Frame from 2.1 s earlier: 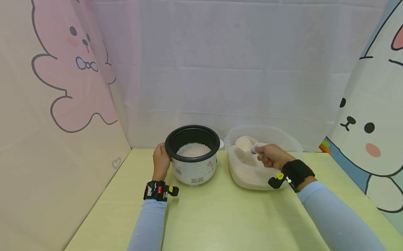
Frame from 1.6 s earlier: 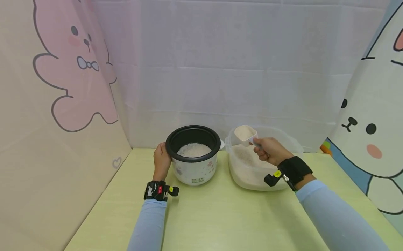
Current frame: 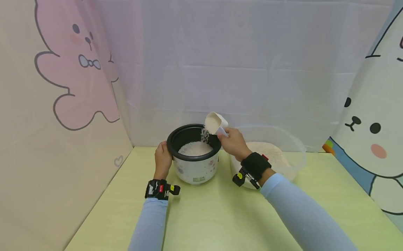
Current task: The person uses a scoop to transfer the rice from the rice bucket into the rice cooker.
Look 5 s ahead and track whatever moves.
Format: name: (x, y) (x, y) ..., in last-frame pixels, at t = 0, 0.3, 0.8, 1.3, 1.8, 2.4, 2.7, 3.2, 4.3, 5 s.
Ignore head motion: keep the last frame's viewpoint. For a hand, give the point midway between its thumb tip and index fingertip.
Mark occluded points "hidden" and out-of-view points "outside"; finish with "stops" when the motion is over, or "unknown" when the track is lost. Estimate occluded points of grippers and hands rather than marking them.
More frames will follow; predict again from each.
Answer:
white plastic rice scoop: (217, 124) (214, 125) (208, 126) (203, 129) (202, 130) (202, 130) (203, 129) (203, 129) (240, 128) (253, 147)
right hand: (217, 135) (215, 136) (210, 138) (207, 140) (207, 141) (210, 140) (210, 140) (212, 141) (249, 141) (261, 157)

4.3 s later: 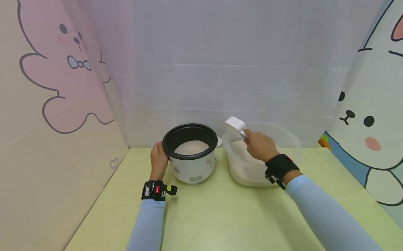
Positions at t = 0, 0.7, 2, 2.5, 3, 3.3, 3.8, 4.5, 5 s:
white plastic rice scoop: (236, 125) (249, 145) (247, 155) (245, 156) (244, 153) (243, 150) (243, 147) (250, 137) (249, 127)
right hand: (245, 139) (258, 154) (256, 160) (251, 162) (248, 157) (249, 156) (250, 152) (257, 144) (254, 136)

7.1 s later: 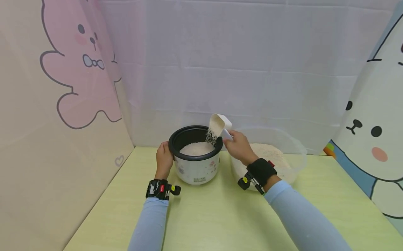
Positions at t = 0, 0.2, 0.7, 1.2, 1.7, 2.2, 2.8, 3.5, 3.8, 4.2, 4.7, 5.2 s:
white plastic rice scoop: (220, 125) (218, 126) (212, 127) (205, 129) (204, 130) (204, 129) (235, 126) (264, 148) (262, 151) (257, 155) (251, 158) (249, 160)
right hand: (222, 136) (221, 136) (216, 137) (210, 140) (213, 144) (216, 143) (242, 141) (264, 159) (264, 161) (261, 162) (258, 164) (252, 166)

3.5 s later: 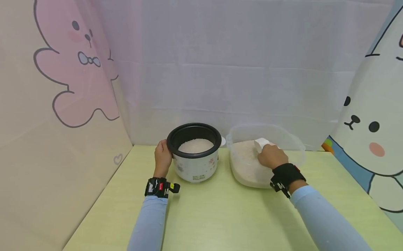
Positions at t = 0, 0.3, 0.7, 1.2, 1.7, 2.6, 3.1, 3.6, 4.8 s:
white plastic rice scoop: (262, 145) (260, 148) (256, 152) (249, 155) (247, 157) (247, 154) (245, 149) (247, 145) (235, 124)
right hand: (262, 156) (263, 158) (259, 159) (256, 161) (250, 163) (253, 156) (255, 152) (257, 149) (244, 131)

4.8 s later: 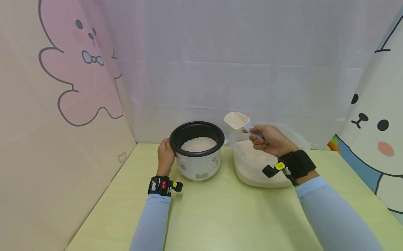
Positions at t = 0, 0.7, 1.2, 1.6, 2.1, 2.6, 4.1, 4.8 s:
white plastic rice scoop: (238, 122) (216, 121) (210, 123) (210, 124) (211, 124) (206, 126) (211, 124) (218, 118)
right hand: (247, 130) (223, 130) (213, 132) (212, 135) (212, 134) (208, 137) (217, 139) (227, 133)

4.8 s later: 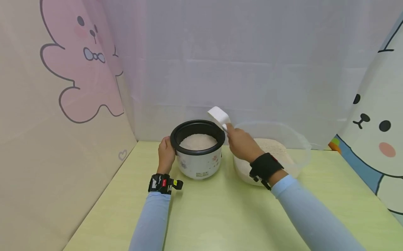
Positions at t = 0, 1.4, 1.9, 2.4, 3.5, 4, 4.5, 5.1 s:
white plastic rice scoop: (219, 116) (277, 142) hidden hidden (251, 156) (249, 151) (249, 147) (256, 134)
right hand: (228, 131) (286, 151) unknown

